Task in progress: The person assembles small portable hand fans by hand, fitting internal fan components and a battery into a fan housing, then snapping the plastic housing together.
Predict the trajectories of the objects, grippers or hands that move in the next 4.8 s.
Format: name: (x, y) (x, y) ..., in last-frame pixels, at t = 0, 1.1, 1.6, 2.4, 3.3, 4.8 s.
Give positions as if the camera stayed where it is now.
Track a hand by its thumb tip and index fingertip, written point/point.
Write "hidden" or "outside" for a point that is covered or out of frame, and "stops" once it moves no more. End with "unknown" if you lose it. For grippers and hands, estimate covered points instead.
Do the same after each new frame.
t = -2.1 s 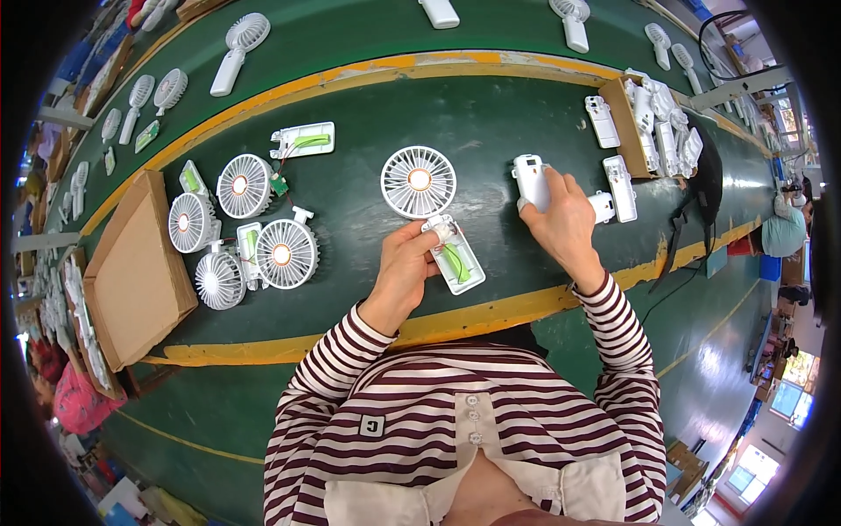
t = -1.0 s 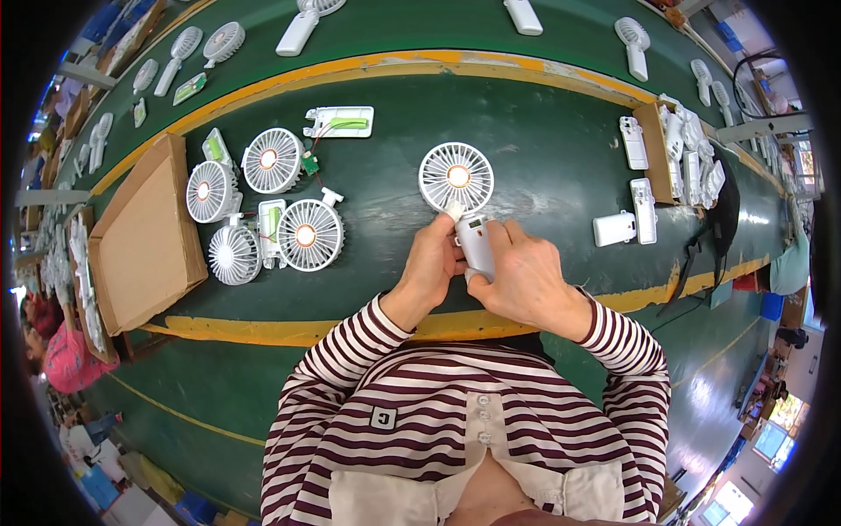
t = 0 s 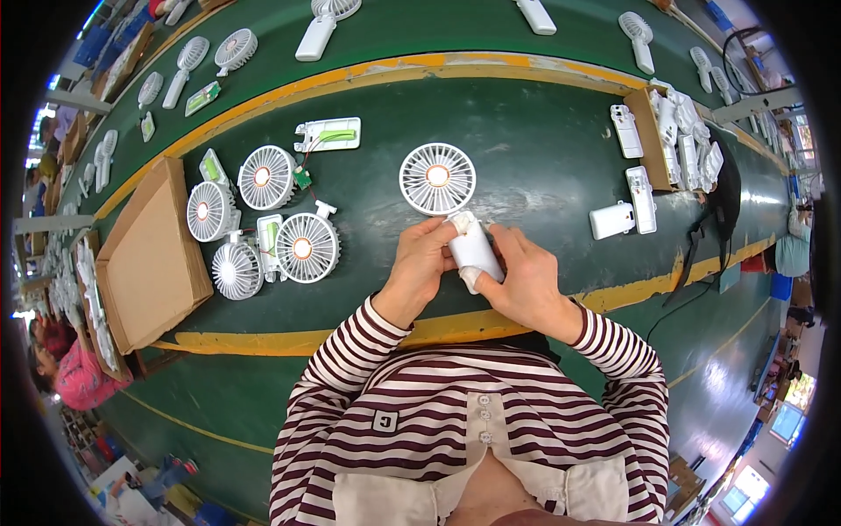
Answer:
white portable hand fan: (449, 206) (529, 204) (542, 137) (529, 17) stops
white plastic handle cover: (474, 252) (552, 255) (557, 197) (530, 19) stops
white portable hand fan: (223, 67) (223, 67) (223, 67) (223, 67) (418, 79) (526, 220)
left hand: (459, 222)/(470, 219) (481, 246)/(483, 211) (482, 165)/(491, 155) (351, 9)/(343, 2) (428, 120)/(417, 120) (432, 227)/(481, 251)
right hand: (474, 270)/(491, 235) (467, 267)/(462, 248) (494, 220)/(472, 223) (472, 254)/(472, 231) (504, 199)/(507, 178) (544, 202)/(554, 157)

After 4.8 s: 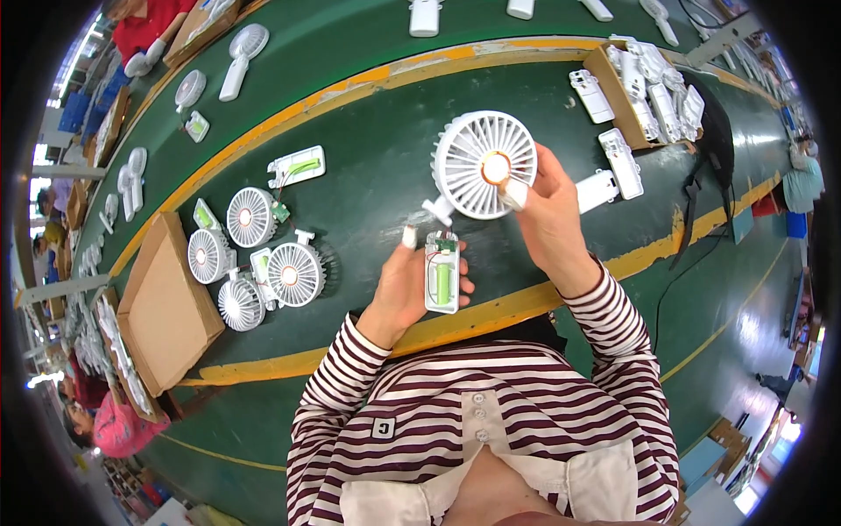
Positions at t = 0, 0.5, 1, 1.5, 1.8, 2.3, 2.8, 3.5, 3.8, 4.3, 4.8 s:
white portable hand fan: (470, 197) (438, 227) (438, 221) (446, 221) (443, 231) (431, 230) (410, 229) (412, 236) (406, 241) (396, 244) (395, 243)
left hand: (410, 229)/(463, 245) (442, 263)/(450, 235) (439, 238)/(444, 231) (427, 226)/(443, 229) (436, 233)/(448, 240) (423, 231)/(440, 226) (407, 225)/(429, 218) (396, 218)/(425, 208) (399, 221)/(433, 212) stops
right hand: (501, 182)/(508, 139) (473, 204)/(470, 159) (462, 196)/(460, 157) (445, 250)/(442, 236) (450, 252)/(437, 240) (451, 262)/(448, 256) (455, 259)/(452, 259) (450, 231)/(440, 226) (448, 226)/(438, 221) (451, 229)/(437, 223) (448, 235)/(434, 224)

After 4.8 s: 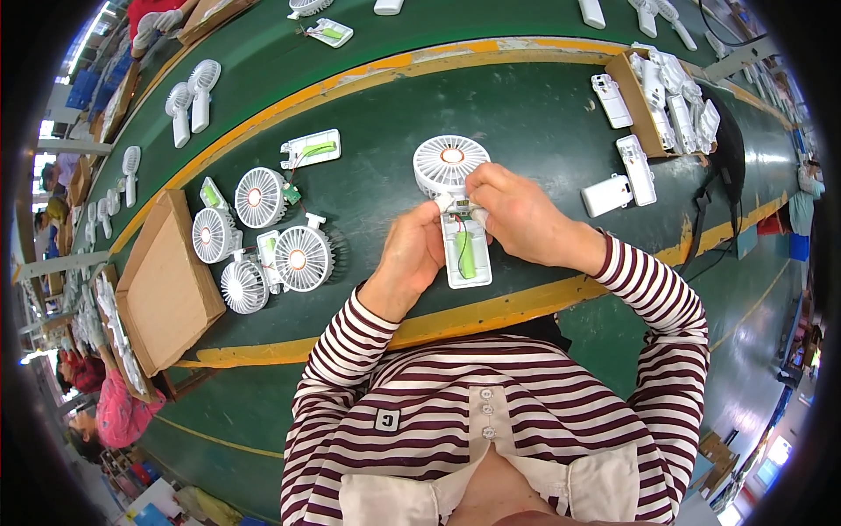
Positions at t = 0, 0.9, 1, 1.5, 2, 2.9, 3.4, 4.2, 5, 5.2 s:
white portable hand fan: (456, 199) (464, 208) (464, 208) (466, 209) (469, 210) (464, 210) (437, 196) (435, 209) (435, 216) (441, 224)
white plastic handle cover: (611, 101) (611, 101) (611, 101) (611, 101) (611, 101) (611, 101) (611, 101) (609, 99) (537, 122) (537, 122)
white fan with open battery handle: (319, 17) (319, 17) (319, 17) (319, 17) (319, 17) (319, 17) (319, 17) (319, 17) outside outside
left hand: (439, 201)/(469, 196) (468, 237)/(476, 229) (469, 237)/(476, 228) (471, 258)/(478, 226) (477, 260)/(481, 229) (469, 235)/(474, 231) (456, 221)/(457, 206) (442, 230)/(454, 224) (445, 240)/(457, 234) (446, 248)/(460, 240)
right hand: (487, 214)/(475, 202) (487, 245)/(487, 235) (490, 245)/(489, 234) (491, 247)/(489, 236) (496, 249)/(492, 236) (492, 240)/(489, 233) (475, 234)/(479, 204) (593, 121)/(607, 106) (495, 33)/(502, 22) (478, 21)/(486, 5)

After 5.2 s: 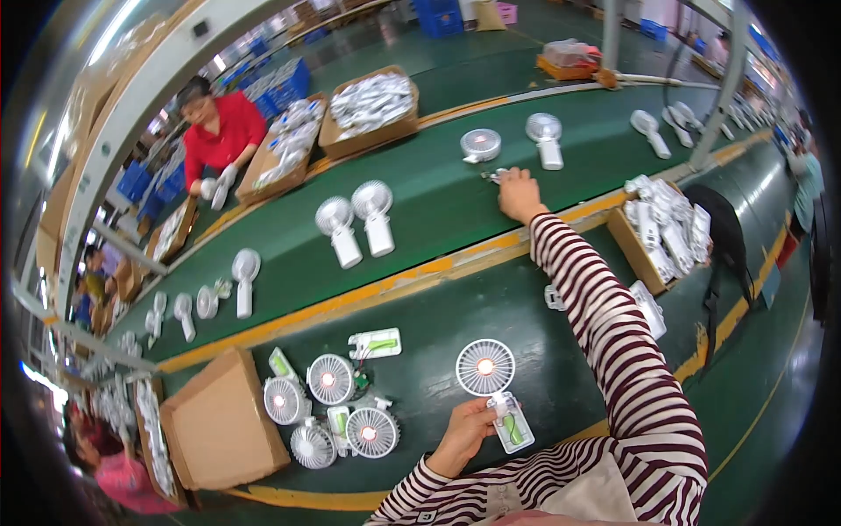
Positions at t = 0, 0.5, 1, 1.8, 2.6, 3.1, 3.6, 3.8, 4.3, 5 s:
white portable hand fan: (495, 389) (497, 382) (485, 370) (488, 392) (493, 394) (492, 393) (494, 391) (495, 391) (488, 394) (488, 390)
white plastic handle cover: (557, 297) (557, 297) (557, 297) (540, 357) (512, 432) stops
white fan with open battery handle: (488, 156) (453, 256) (409, 398) stops
left hand: (501, 408)/(512, 400) (503, 401)/(511, 393) (481, 397)/(490, 387) (494, 411)/(503, 404) (483, 396)/(504, 400) (479, 394)/(505, 396) (481, 392)/(508, 395) (491, 394)/(512, 397) (498, 403)/(507, 400) (498, 409)/(508, 392)
right hand: (505, 196)/(509, 178) (447, 294)/(439, 272) (455, 386)/(442, 368) (551, 383)/(550, 349) (529, 451)/(529, 413) (521, 447)/(520, 410) (525, 442)/(526, 412) (525, 442)/(524, 413) (513, 441)/(522, 413) (496, 434)/(495, 423)

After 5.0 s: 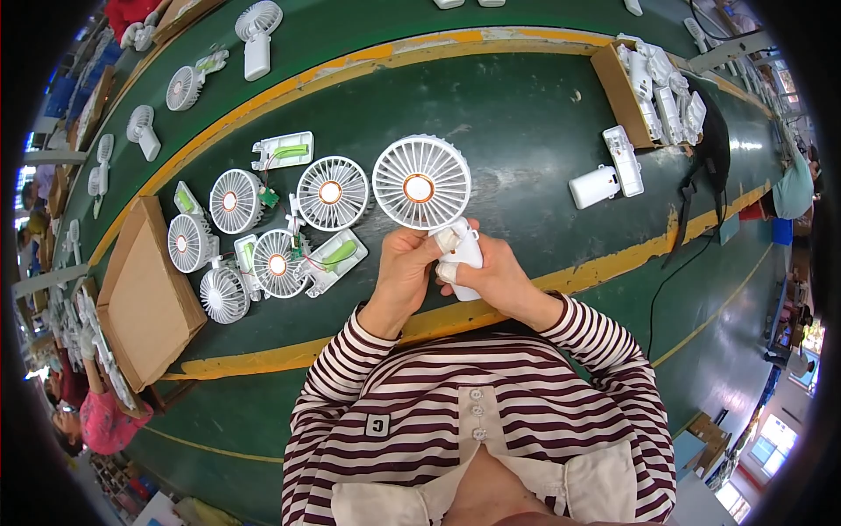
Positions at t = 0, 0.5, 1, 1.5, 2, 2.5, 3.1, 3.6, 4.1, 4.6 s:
white portable hand fan: (434, 208) (438, 207) (440, 208) (432, 202) (432, 209) (459, 191) (446, 190) (433, 214) (455, 211) (391, 207)
white plastic handle cover: (461, 259) (462, 259) (466, 258) (468, 247) (471, 256) (495, 248) (477, 244) (468, 260) (499, 268) (458, 245)
left hand: (448, 235)/(459, 214) (460, 245)/(464, 215) (462, 244)/(466, 216) (451, 228)/(462, 205) (454, 234)/(462, 215) (405, 207)/(459, 201) (453, 214)/(465, 203) (446, 236)/(459, 222) (455, 241)/(479, 215) (425, 245)/(425, 205)
right hand: (443, 268)/(440, 254) (449, 270)/(442, 252) (452, 267)/(445, 250) (450, 261)/(452, 240) (447, 264)/(445, 251) (497, 235)/(457, 250) (461, 248)/(445, 244) (443, 269)/(439, 257) (498, 261)/(453, 274) (442, 270)/(456, 241)

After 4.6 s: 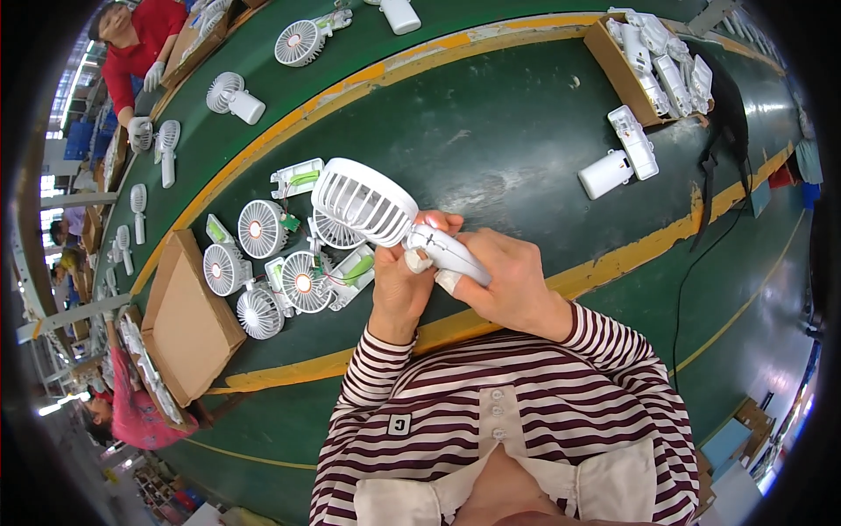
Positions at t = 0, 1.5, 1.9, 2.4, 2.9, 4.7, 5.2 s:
white portable hand fan: (394, 224) (396, 208) (342, 219) (320, 208) (245, 108) (298, 64) (298, 64)
white plastic handle cover: (449, 258) (430, 243) (400, 243) (367, 245) (253, 130) (303, 84) (303, 84)
white fan with open battery handle: (306, 39) (306, 39) (306, 39) (306, 39) (306, 39) (551, 261) (554, 249)
left hand: (427, 257)/(427, 218) (409, 223)/(419, 201) (403, 252)/(384, 195) (358, 237)/(355, 202) (247, 114)/(250, 113) (445, 197)/(482, 166) (433, 198)/(439, 183)
right hand: (451, 277)/(462, 248) (443, 274)/(452, 256) (421, 267)/(423, 238) (416, 282)/(416, 249) (479, 229)/(480, 208) (602, 257)/(593, 236) (550, 276)/(554, 236)

